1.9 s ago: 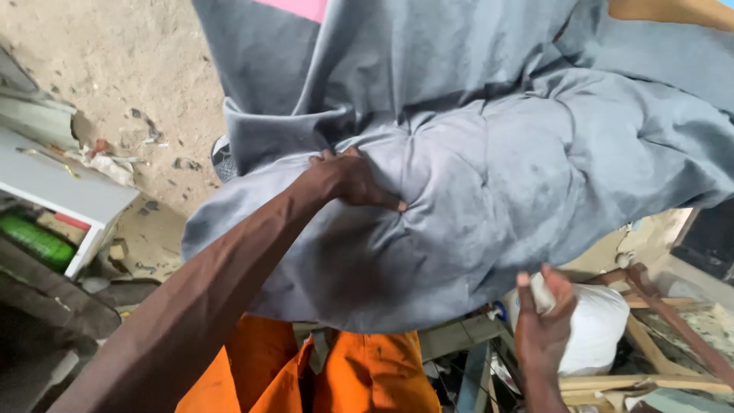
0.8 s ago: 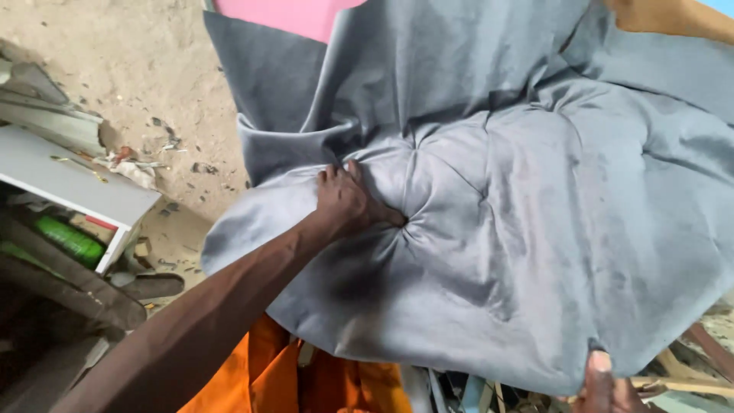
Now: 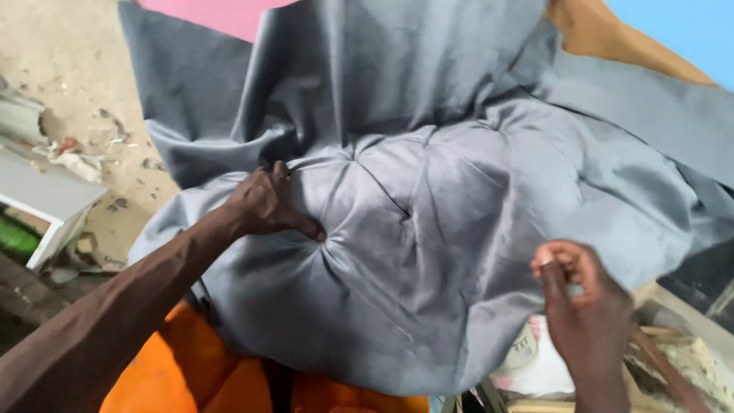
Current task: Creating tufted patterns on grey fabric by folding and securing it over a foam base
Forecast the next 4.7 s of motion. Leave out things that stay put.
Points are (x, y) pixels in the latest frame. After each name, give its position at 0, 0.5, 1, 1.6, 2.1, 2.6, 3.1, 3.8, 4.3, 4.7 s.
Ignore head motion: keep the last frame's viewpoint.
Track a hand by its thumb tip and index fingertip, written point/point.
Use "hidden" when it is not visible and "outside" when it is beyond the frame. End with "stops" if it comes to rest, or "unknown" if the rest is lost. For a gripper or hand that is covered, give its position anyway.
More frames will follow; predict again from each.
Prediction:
grey velvet fabric: (407, 195) (359, 170) (335, 159) (348, 170) (374, 176) (373, 171) (359, 168) (367, 161) (366, 162) (355, 148)
left hand: (323, 240)/(284, 172) (227, 181)/(224, 176) (218, 162)/(210, 171) (308, 205)/(288, 198) (326, 195)/(290, 185) (331, 229)/(287, 179) (347, 224)/(333, 230) (336, 250)/(339, 248) (338, 271)/(330, 240) (325, 186)/(319, 196)
right hand: (546, 254)/(546, 251) (294, 243)/(296, 242) (288, 167)/(291, 190) (325, 258)/(297, 231) (335, 274)/(326, 243) (344, 279)/(329, 247) (347, 158)/(337, 158) (349, 161)/(351, 153) (339, 158)/(350, 164) (413, 199)/(410, 200)

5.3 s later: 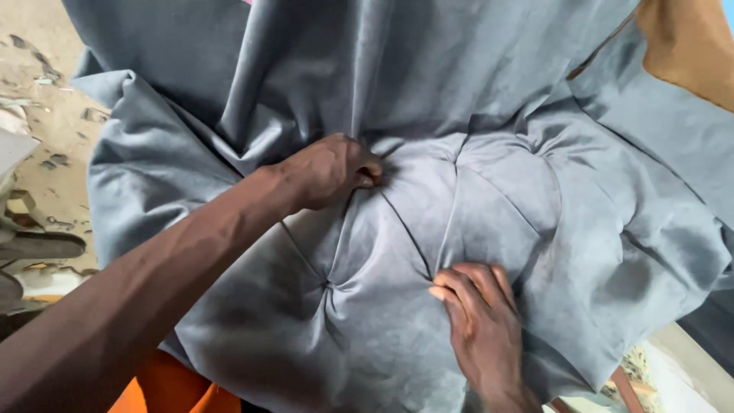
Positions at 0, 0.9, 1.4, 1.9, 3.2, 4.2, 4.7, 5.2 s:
grey velvet fabric: (401, 189) (397, 184) (392, 182) (383, 179) (397, 182) (377, 186) (370, 189) (374, 195)
left hand: (376, 185)/(373, 187) (420, 231)/(378, 180) (429, 285)/(382, 179) (421, 279)/(372, 178) (487, 382)/(487, 331) (417, 237)/(405, 242) (375, 215)/(391, 198) (379, 225)/(393, 209)
right hand: (437, 285)/(434, 281) (525, 207)/(546, 195) (591, 197)/(590, 234) (625, 286)/(635, 334) unknown

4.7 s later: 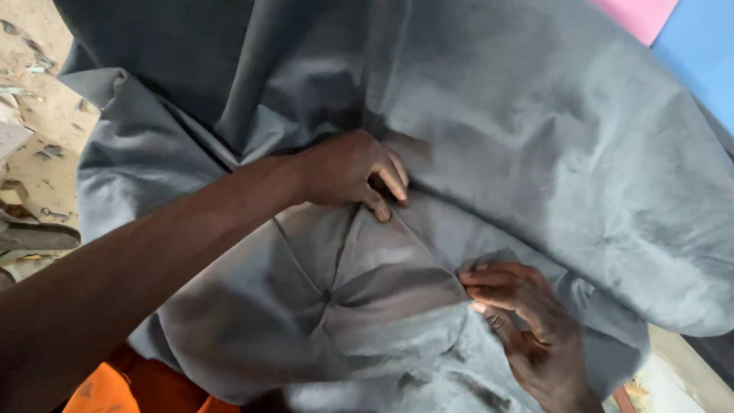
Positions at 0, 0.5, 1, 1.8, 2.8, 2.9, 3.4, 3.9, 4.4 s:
grey velvet fabric: (384, 195) (387, 201) (394, 196) (392, 189) (391, 188) (388, 185) (379, 179) (373, 175) (373, 183)
left hand: (387, 222)/(404, 203) (391, 232)/(406, 215) (410, 223)/(410, 225) (422, 220)/(413, 222) (380, 182)/(374, 189) (374, 177)/(368, 183) (366, 281)/(336, 266) (358, 282)/(346, 273) (349, 310)/(333, 305)
right hand: (478, 303)/(467, 292) (467, 307)/(456, 300) (471, 302)/(463, 303) (474, 292)/(454, 287) (458, 296)/(450, 288) (463, 300)/(450, 286) (374, 201)/(358, 192) (362, 196)/(367, 206) (402, 270)/(420, 301)

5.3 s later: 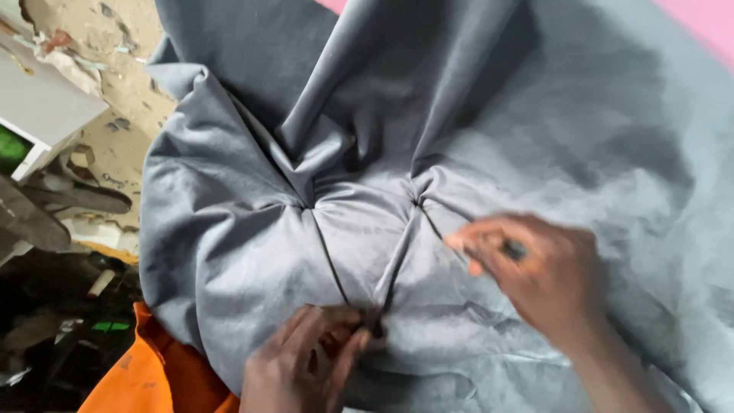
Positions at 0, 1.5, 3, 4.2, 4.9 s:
left hand: (362, 335)/(356, 314) (350, 377)/(367, 347) (376, 378)/(384, 350) (391, 318)/(383, 300) (391, 202)/(378, 200)
right hand: (452, 246)/(457, 239) (450, 281)/(443, 272) (454, 189)/(446, 166) (416, 217)/(411, 216) (435, 202)/(427, 196)

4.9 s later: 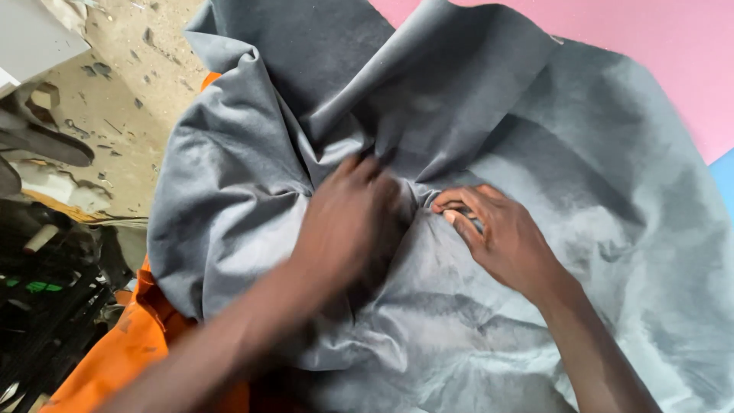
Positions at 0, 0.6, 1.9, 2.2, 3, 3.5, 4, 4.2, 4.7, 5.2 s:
grey velvet fabric: (430, 206) (433, 212) (438, 216) (431, 213) (426, 215) (422, 229) (434, 252) (439, 249) (447, 232) (447, 232)
left hand: (406, 209)/(392, 204) (413, 179)/(404, 171) (409, 287)/(399, 272) (386, 345)/(380, 324) (358, 397)/(363, 368) (352, 335)/(354, 320) (382, 305)/(364, 304) (375, 302)/(370, 306) (365, 341)/(360, 314) (361, 339)/(359, 316)
right hand: (446, 215)/(437, 208) (435, 228)/(425, 212) (442, 211)/(415, 222) (441, 217)/(414, 217) (369, 372)/(358, 310) (384, 353)/(379, 343) (390, 288)/(387, 282) (387, 282)/(388, 280) (413, 247)/(419, 216) (396, 233)/(400, 200)

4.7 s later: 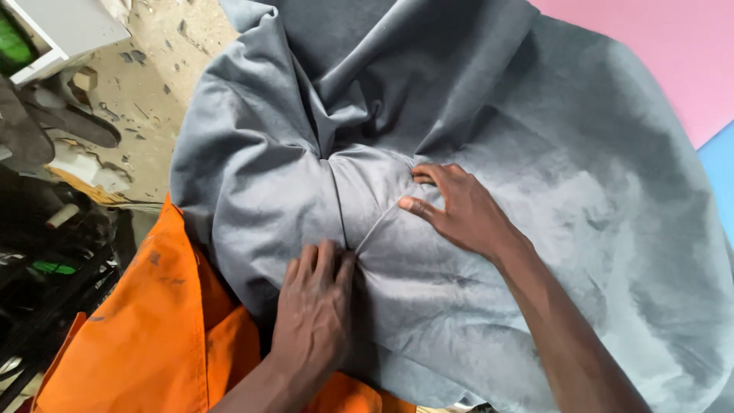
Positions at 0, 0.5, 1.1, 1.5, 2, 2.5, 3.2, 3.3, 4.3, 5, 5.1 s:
grey velvet fabric: (436, 189) (436, 190) (401, 195) (396, 179) (405, 189) (416, 196) (425, 175) (427, 175) (431, 185) (426, 193) (427, 195)
left hand: (353, 286)/(350, 263) (350, 287)/(350, 269) (357, 292)/(357, 287) (365, 287)/(368, 267) (372, 297)/(374, 287) (380, 259)/(376, 262) (434, 230)/(417, 196) (437, 224)/(418, 193) (426, 168)/(423, 172) (349, 309)/(366, 259) (356, 293)/(362, 261)
right hand: (403, 200)/(412, 180) (389, 189)/(395, 162) (348, 132)/(355, 143) (338, 120)/(336, 140) (356, 127)/(359, 144) (425, 171)/(421, 170) (435, 156)/(447, 144) (437, 149)/(444, 136) (448, 184)/(435, 183) (433, 181)/(414, 195) (430, 181)/(413, 194)

